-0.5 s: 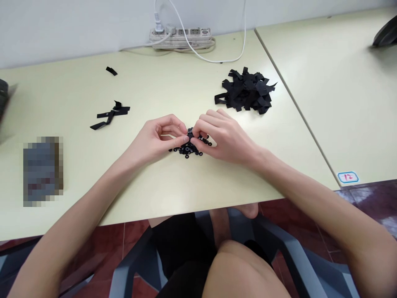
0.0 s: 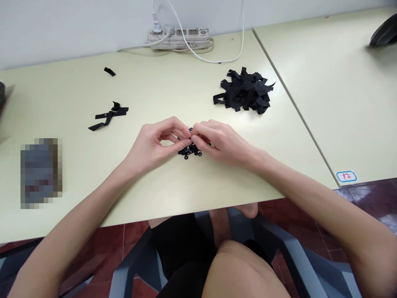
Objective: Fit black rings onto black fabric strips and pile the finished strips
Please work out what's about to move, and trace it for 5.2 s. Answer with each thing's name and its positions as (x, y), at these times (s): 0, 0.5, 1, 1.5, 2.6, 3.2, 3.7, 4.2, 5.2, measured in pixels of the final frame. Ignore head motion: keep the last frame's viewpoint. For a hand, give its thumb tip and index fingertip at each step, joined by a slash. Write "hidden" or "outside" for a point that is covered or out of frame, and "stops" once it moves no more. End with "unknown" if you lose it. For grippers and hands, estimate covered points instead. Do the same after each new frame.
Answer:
black fabric strip: (191, 140) (193, 142) (192, 142) (194, 143) (193, 131) (187, 132) (186, 133) (202, 128) (253, 84)
left hand: (196, 141)/(189, 139) (195, 145)/(190, 140) (198, 144)/(190, 138) (194, 145)/(188, 140) (188, 133)/(182, 128) (188, 131)/(180, 130) (187, 134)/(181, 135) (178, 119)/(176, 125) (126, 102)/(117, 109)
right hand: (194, 137)/(202, 145) (197, 135)/(205, 143) (195, 136)/(203, 143) (196, 134)/(203, 143) (196, 130)/(185, 128) (201, 128)/(187, 135) (201, 131)/(189, 138) (200, 129)/(192, 133) (241, 86)/(234, 80)

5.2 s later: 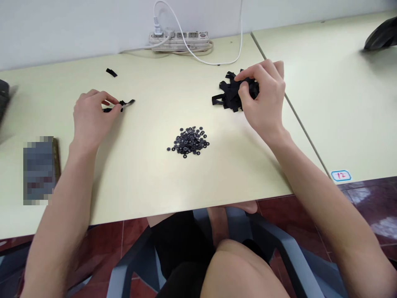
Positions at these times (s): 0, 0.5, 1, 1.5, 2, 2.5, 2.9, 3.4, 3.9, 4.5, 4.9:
black fabric strip: (124, 104) (185, 127) (191, 127) (189, 132) (188, 128) (191, 126) (187, 129) (187, 127) (185, 140) (189, 152) (190, 147)
left hand: (127, 102)/(118, 109) (181, 131)/(176, 129) (180, 122)/(172, 126) (190, 138)/(187, 132) (182, 130)/(184, 131) (185, 138)/(188, 127) (188, 134)/(186, 128) (189, 133)/(184, 134) (200, 141)/(188, 148) (202, 150)/(190, 155) (198, 145)/(186, 152)
right hand: (238, 87)/(231, 82) (191, 131)/(184, 129) (193, 129)/(193, 131) (192, 131)/(192, 137) (192, 121)/(192, 137) (191, 128)/(189, 127) (192, 130)/(188, 131) (189, 128)/(198, 133) (190, 136)/(199, 146) (194, 139)/(205, 153) (194, 138)/(204, 150)

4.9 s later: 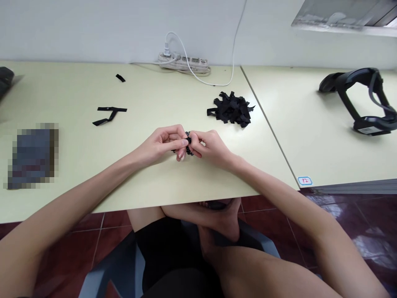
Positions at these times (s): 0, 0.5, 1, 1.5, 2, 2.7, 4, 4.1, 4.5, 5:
black fabric strip: (189, 141) (183, 124) (185, 133) (181, 134) (220, 106) (237, 103) hidden hidden hidden hidden
black fabric strip: (108, 119) (108, 119) (108, 119) (108, 119) (108, 119) hidden (127, 89) (150, 79) (196, 115) (199, 117)
left hand: (195, 142)/(183, 149) (183, 129)/(177, 130) (188, 136)/(181, 141) (181, 135)/(173, 141) (159, 111)/(156, 115) (124, 106)/(125, 106) (129, 75)/(128, 77) (150, 68)/(145, 74) (196, 116)/(185, 107) (196, 121)/(192, 116)
right hand: (190, 140)/(198, 151) (190, 133)/(192, 137) (190, 130)/(185, 134) (191, 137)/(182, 139) (223, 103)/(221, 104) (238, 98)/(228, 96) (198, 114)/(191, 118) (194, 115)/(189, 113) (198, 116)/(199, 116) (200, 116)/(199, 115)

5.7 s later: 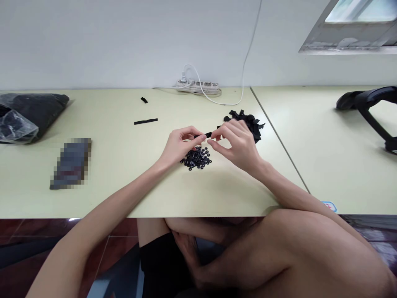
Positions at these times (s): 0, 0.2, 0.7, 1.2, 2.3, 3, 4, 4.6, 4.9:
black fabric strip: (208, 135) (208, 138) (209, 142) (210, 146) (209, 142) (207, 151) (265, 109) (243, 122) hidden
black fabric strip: (146, 121) (146, 121) (146, 121) (146, 121) (146, 121) (146, 121) (148, 120) (157, 120) (205, 138)
left hand: (210, 137)/(205, 141) (209, 139)/(207, 142) (213, 140)/(208, 146) (216, 143)/(210, 149) (208, 139)/(202, 146) (201, 147)/(195, 153) (157, 122)/(157, 116) (159, 119)/(157, 120) (206, 143)/(204, 134)
right hand: (208, 139)/(212, 141) (205, 141)/(214, 146) (210, 142)/(215, 151) (211, 141)/(215, 155) (207, 145)/(202, 143) (201, 160)/(200, 154) (256, 104)/(253, 114) (236, 116)/(230, 116) (202, 148)/(203, 144)

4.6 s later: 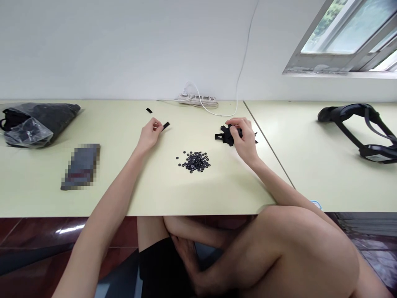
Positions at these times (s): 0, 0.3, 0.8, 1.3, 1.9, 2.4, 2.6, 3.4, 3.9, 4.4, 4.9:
black fabric strip: (163, 127) (206, 142) (203, 137) (202, 144) (203, 148) (205, 149) (205, 149) (205, 148) (196, 134) (197, 138) (208, 144)
left hand: (164, 127)/(162, 128) (206, 148)/(204, 140) (203, 143)/(200, 135) (208, 149)/(203, 151) (212, 152)/(207, 155) (212, 152)/(206, 155) (212, 153)/(207, 155) (212, 152)/(206, 155) (200, 137)/(195, 140) (204, 142)/(199, 145) (208, 145)/(204, 151)
right hand: (231, 125)/(226, 125) (203, 153)/(203, 149) (210, 141)/(212, 149) (210, 143)/(213, 146) (209, 147)/(214, 156) (210, 149)/(215, 156) (210, 150)/(215, 155) (210, 146)/(214, 155) (204, 156)/(204, 159) (205, 153)/(206, 155) (212, 145)/(204, 146)

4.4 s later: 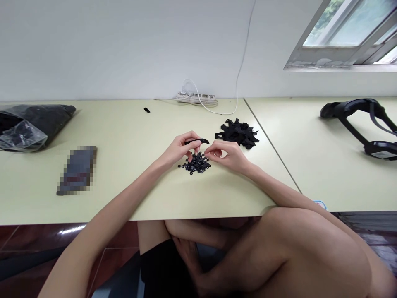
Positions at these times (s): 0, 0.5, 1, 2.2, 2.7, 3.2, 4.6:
black fabric strip: (197, 140) (209, 147) (208, 148) (215, 144) hidden hidden hidden
short black fabric strip: (147, 110) (147, 110) (147, 110) (147, 110) (147, 110) (146, 108) (209, 140)
small black ring: hidden (205, 147) (203, 147) (204, 145) (201, 139) stops
left hand: (204, 143)/(199, 146) (209, 146)/(205, 152) (206, 146)/(202, 153) (206, 143)/(208, 146) (180, 130)/(184, 130) (148, 111)/(144, 107) (211, 144)/(203, 141)
right hand: (206, 154)/(206, 156) (212, 146)/(205, 147) (210, 150)/(204, 152) (210, 146)/(211, 147) (237, 130)/(243, 119) (226, 134)/(222, 132) (214, 140)/(212, 135)

